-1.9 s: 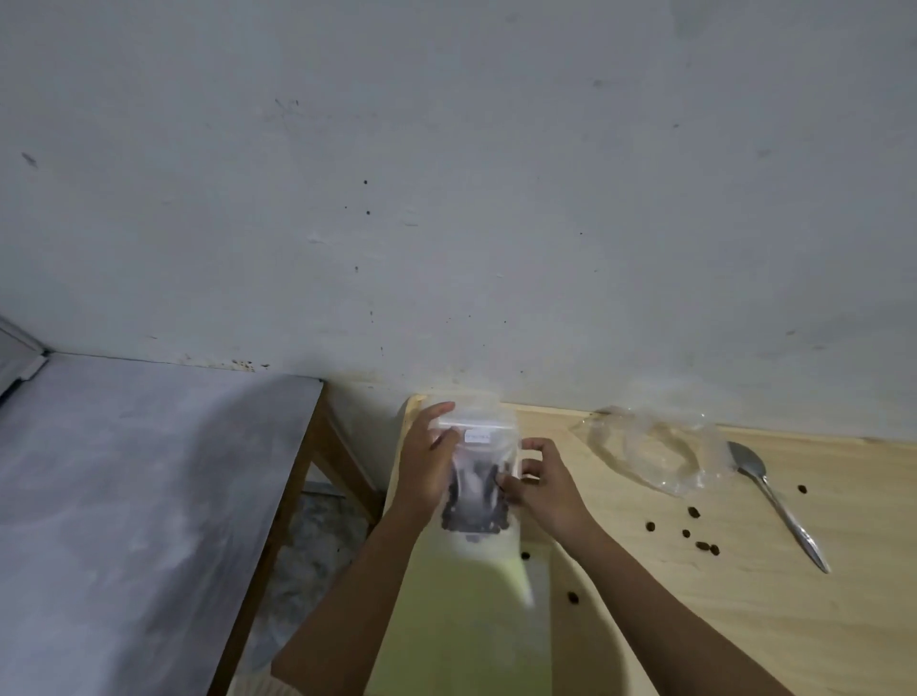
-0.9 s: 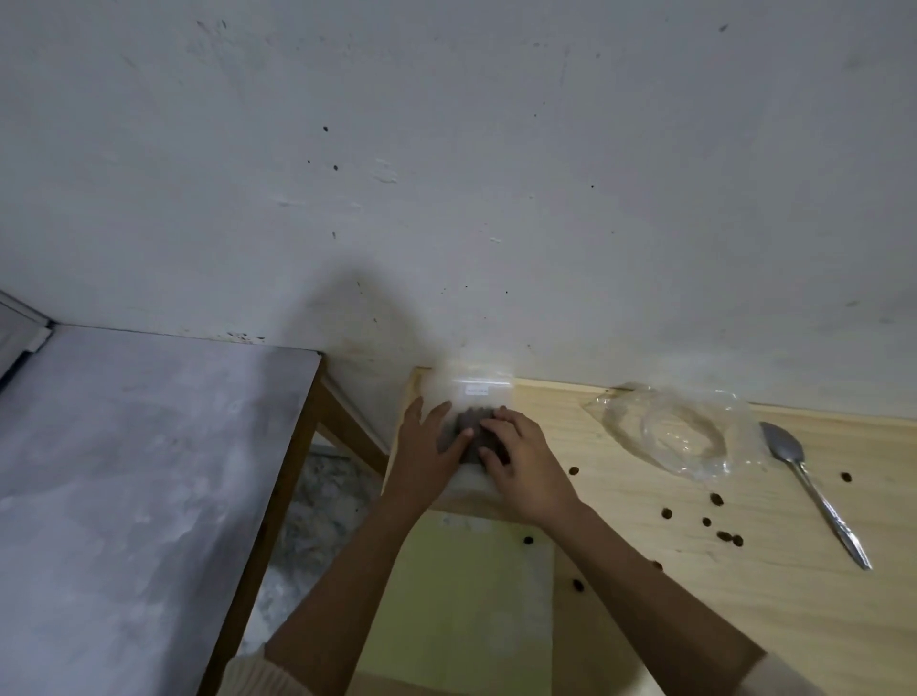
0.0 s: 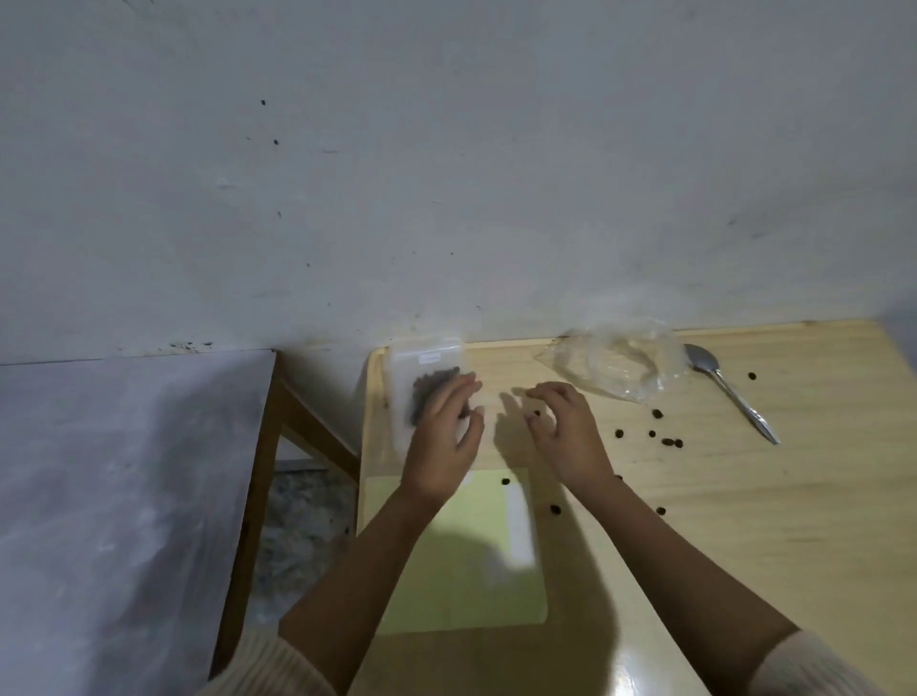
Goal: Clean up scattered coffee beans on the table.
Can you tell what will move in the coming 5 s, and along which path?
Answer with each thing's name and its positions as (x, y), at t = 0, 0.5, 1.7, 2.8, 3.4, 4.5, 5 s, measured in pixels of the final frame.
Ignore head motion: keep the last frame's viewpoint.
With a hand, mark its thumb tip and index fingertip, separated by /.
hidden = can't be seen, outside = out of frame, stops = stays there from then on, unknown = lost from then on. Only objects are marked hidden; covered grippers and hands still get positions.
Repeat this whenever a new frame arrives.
left hand: (475, 406)/(478, 381) (496, 525)/(483, 489) (492, 529)/(485, 488) (534, 512)/(520, 471) (538, 510)/(526, 475) (587, 484)/(557, 450) (592, 484)/(557, 448)
right hand: (531, 416)/(524, 394) (559, 527)/(559, 503) (504, 488)/(505, 471) (617, 549)/(634, 540) (664, 526)/(655, 543) (717, 466)/(719, 469) (682, 453)/(682, 446)

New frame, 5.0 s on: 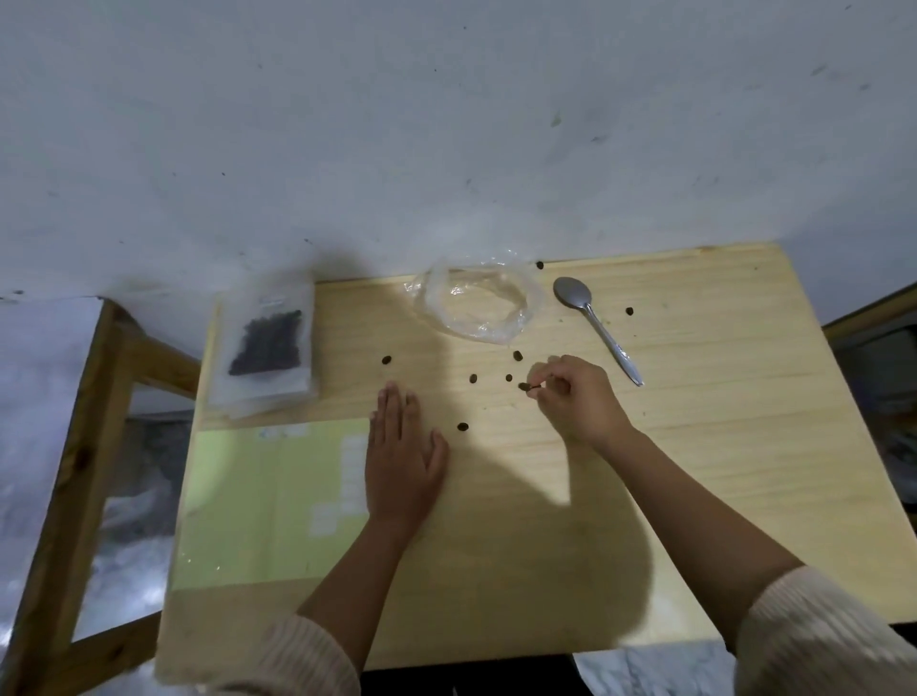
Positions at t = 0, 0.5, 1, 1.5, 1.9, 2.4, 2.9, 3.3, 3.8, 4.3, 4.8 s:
right hand: (534, 396)/(532, 389) (532, 375)/(547, 396) (550, 380)/(542, 372) (523, 398)/(521, 379) (550, 352)/(544, 370) (513, 351)/(519, 351) (535, 340)/(531, 351) (543, 361)/(535, 366) (506, 386)/(507, 371) (504, 383)/(502, 377) (526, 360)/(518, 366)

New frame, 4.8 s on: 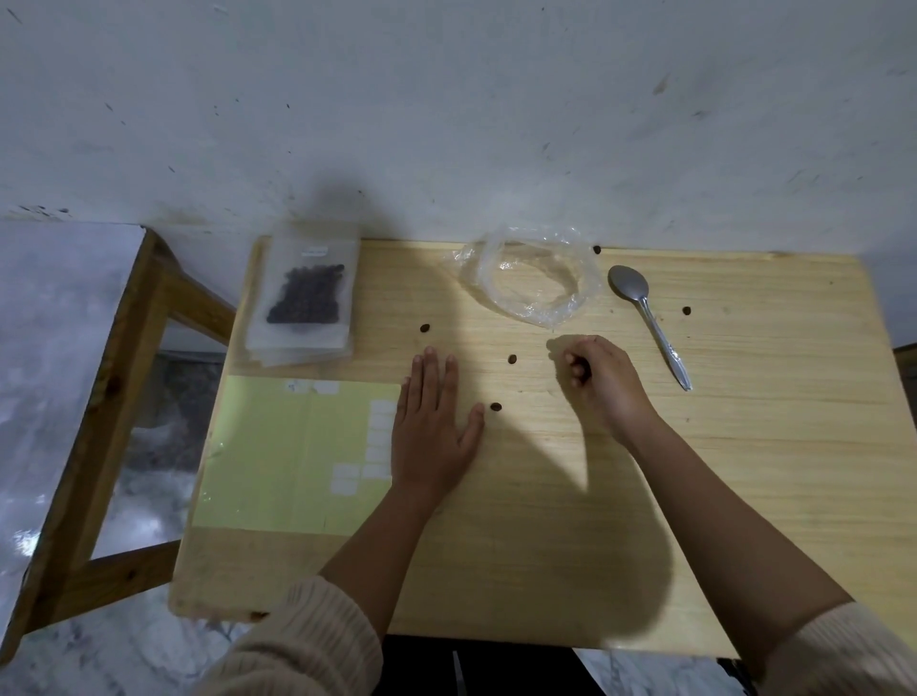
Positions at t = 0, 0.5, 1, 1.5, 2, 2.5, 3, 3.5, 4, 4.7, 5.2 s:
left hand: (474, 404)/(444, 355) (475, 404)/(445, 355) (473, 404)/(445, 359) (473, 408)/(449, 359) (417, 413)/(397, 363) (415, 411)/(397, 362) (419, 410)/(394, 355) (419, 409)/(395, 354) (426, 406)/(400, 372) (584, 376)/(547, 338) (587, 369)/(544, 333)
right hand: (573, 348)/(566, 352) (511, 359)/(522, 353) (505, 369)/(506, 359) (541, 395)/(541, 393) (486, 416)/(491, 400) (481, 364)/(478, 366) (415, 338)/(421, 321) (418, 330)/(426, 332) (471, 319)/(465, 329) (724, 294)/(720, 317) (715, 299)/(706, 304)

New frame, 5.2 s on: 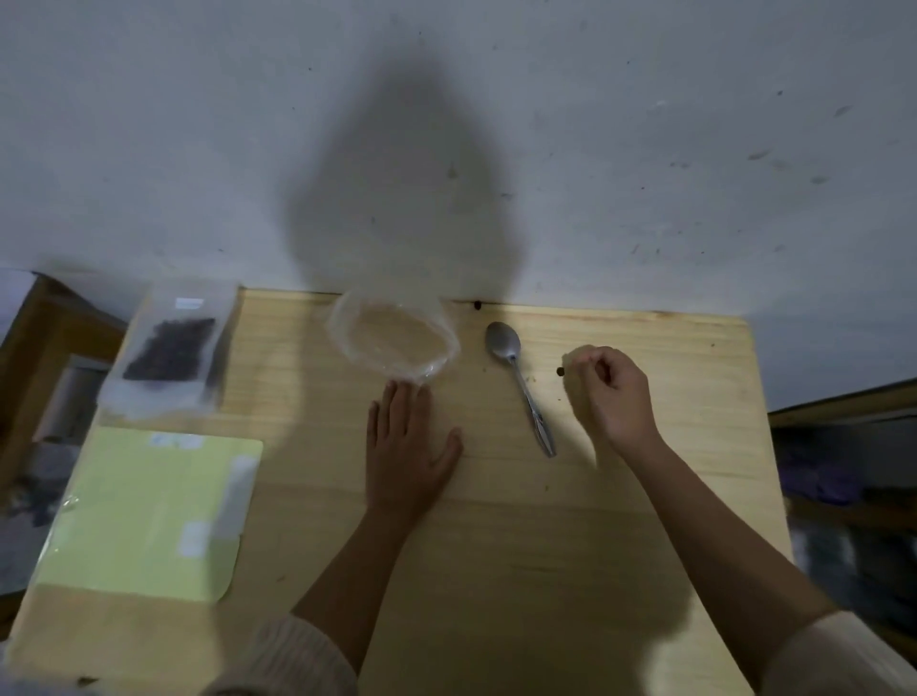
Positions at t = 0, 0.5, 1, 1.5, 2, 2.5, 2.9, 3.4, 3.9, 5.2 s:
left hand: (453, 430)/(419, 389) (456, 438)/(418, 391) (456, 439)/(419, 393) (457, 439)/(419, 392) (455, 439)/(418, 392) (456, 439)/(420, 394) (456, 440)/(420, 394) (453, 443)/(424, 398) (420, 462)/(418, 416) (419, 463)/(419, 415)
right hand: (579, 364)/(569, 368) (555, 373)/(557, 367) (579, 359)/(579, 365) (530, 311)/(532, 346) (482, 297)/(478, 309) (477, 302)/(476, 308) (475, 305)/(474, 306) (523, 406)/(513, 415) (504, 457)/(511, 464) (487, 415)/(485, 422)

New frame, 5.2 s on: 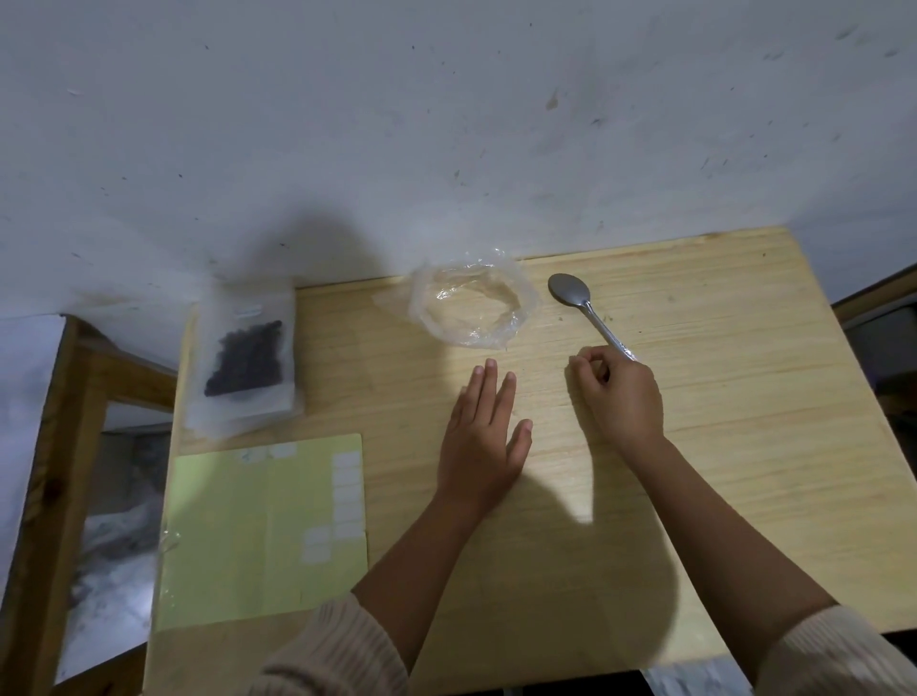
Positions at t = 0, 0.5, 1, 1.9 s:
crumpled clear plastic bag: (468, 300) (468, 300) (509, 307) outside
left hand: (521, 421)/(507, 376) (432, 323)/(413, 295) (469, 284)/(467, 254) outside
right hand: (581, 358)/(578, 366) (590, 376)/(590, 381) (716, 376)/(717, 391) outside

